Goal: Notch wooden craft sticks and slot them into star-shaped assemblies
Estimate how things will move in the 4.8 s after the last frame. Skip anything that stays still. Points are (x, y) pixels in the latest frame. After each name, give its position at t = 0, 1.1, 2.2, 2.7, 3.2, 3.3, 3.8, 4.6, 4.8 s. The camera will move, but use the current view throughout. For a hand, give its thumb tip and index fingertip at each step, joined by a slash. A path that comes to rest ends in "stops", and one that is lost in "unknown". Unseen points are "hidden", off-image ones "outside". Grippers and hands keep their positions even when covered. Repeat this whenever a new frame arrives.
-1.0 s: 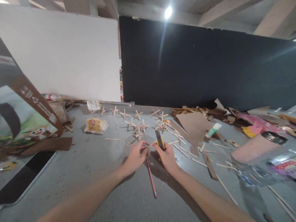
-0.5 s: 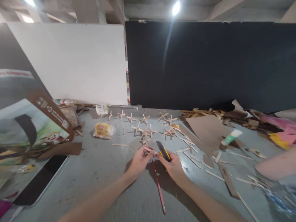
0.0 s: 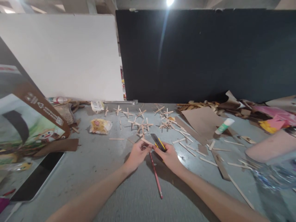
left hand: (153, 145)/(152, 147) (151, 143)/(148, 150) (147, 138)/(143, 148) (149, 142)/(146, 148) stops

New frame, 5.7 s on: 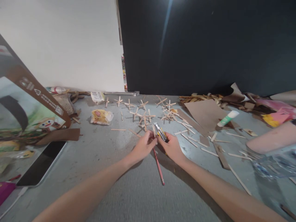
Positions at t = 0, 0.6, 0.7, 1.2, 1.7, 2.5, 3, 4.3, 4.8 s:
yellow and black utility knife: (161, 133) (159, 135) (159, 136) (158, 138) stops
pale wooden craft stick: (154, 131) (143, 128) (143, 128) (144, 127) stops
left hand: (158, 139)/(156, 138) (150, 133)/(141, 121) (149, 133)/(140, 121) (151, 133)/(141, 121) (150, 134)/(142, 122) (151, 133)/(144, 124) (151, 134)/(145, 124) (147, 137)/(147, 124) (146, 139)/(147, 125)
right hand: (156, 136)/(157, 140) (156, 136)/(155, 133) (155, 138)/(153, 133) (156, 139)/(152, 134) stops

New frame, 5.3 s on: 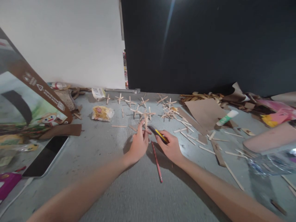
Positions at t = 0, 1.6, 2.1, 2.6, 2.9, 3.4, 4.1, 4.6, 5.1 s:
yellow and black utility knife: (159, 134) (155, 155) (151, 150) (148, 146) (152, 141) (162, 133) (163, 131) stops
pale wooden craft stick: (146, 124) (154, 132) (154, 132) (154, 132) (154, 132) (154, 132) (153, 132) (149, 139) (147, 136)
tan wooden craft stick: (133, 129) (133, 129) (133, 129) (133, 129) (133, 129) (133, 129) hidden hidden (142, 143)
right hand: (156, 136)/(154, 136) outside/(78, 196) (138, 168)/(132, 161) (149, 149)/(152, 147) (152, 144)/(153, 141) (161, 136)/(161, 136) stops

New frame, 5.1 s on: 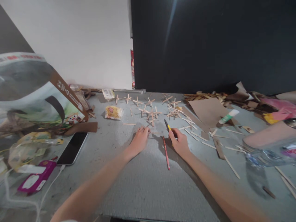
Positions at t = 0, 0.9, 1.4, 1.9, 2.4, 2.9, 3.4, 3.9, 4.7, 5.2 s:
yellow and black utility knife: (168, 127) (168, 127) (166, 134) (163, 137) (158, 121) (158, 115) (147, 105) (156, 111) (155, 121) (155, 121)
pale wooden craft stick: (154, 133) (151, 129) (153, 128) (149, 125) (146, 113) (144, 112) (140, 110) (141, 111) (145, 114) (146, 114)
tan wooden craft stick: (151, 138) hidden hidden hidden (144, 133) stops
dense craft stick star assembly: (151, 120) (151, 120) (151, 120) (151, 120) (151, 120) (151, 120) (145, 101) (151, 93) stops
craft stick star assembly: (143, 110) (143, 110) (143, 110) (143, 110) (143, 110) (143, 110) (139, 102) stops
left hand: (148, 133)/(150, 134) (147, 133)/(152, 129) (152, 132)/(152, 131) (150, 130)/(149, 126) (149, 116)/(147, 114) (147, 114)/(144, 113) (144, 112)/(140, 112) (145, 114)/(142, 113) (150, 117)/(144, 109) (151, 117)/(145, 109)
right hand: (169, 130)/(167, 133) (169, 130)/(167, 134) (163, 132)/(162, 135) (159, 136)/(158, 137) (155, 124)/(153, 125) (156, 115)/(155, 117) (143, 99)/(145, 101) (153, 108)/(154, 108) (156, 123)/(151, 117) (156, 123)/(151, 117)

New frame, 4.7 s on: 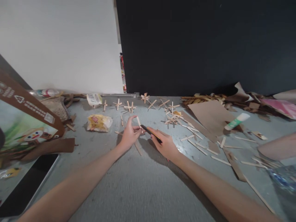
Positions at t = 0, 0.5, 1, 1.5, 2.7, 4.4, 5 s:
left hand: (145, 128)/(138, 117) (146, 128)/(139, 117) (147, 130)/(142, 120) (147, 131)/(142, 121) (148, 132)/(143, 121) (145, 125)/(140, 125) (144, 126)/(140, 121)

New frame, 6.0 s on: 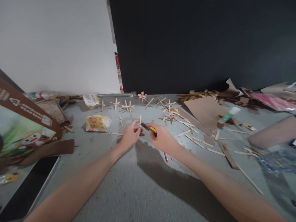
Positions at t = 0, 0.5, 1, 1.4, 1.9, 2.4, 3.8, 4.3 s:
left hand: (145, 128)/(142, 123) (146, 129)/(141, 124) (146, 129)/(141, 125) (146, 128)/(140, 125) (146, 129)/(143, 125) (144, 126)/(138, 114) (142, 124)/(139, 113) (139, 119)/(140, 125)
right hand: (151, 133)/(143, 126) (151, 134)/(144, 128) (151, 136)/(143, 129) (150, 136)/(143, 130) (153, 128)/(146, 127) (150, 130)/(144, 125) (152, 128)/(145, 124) (149, 127)/(144, 123)

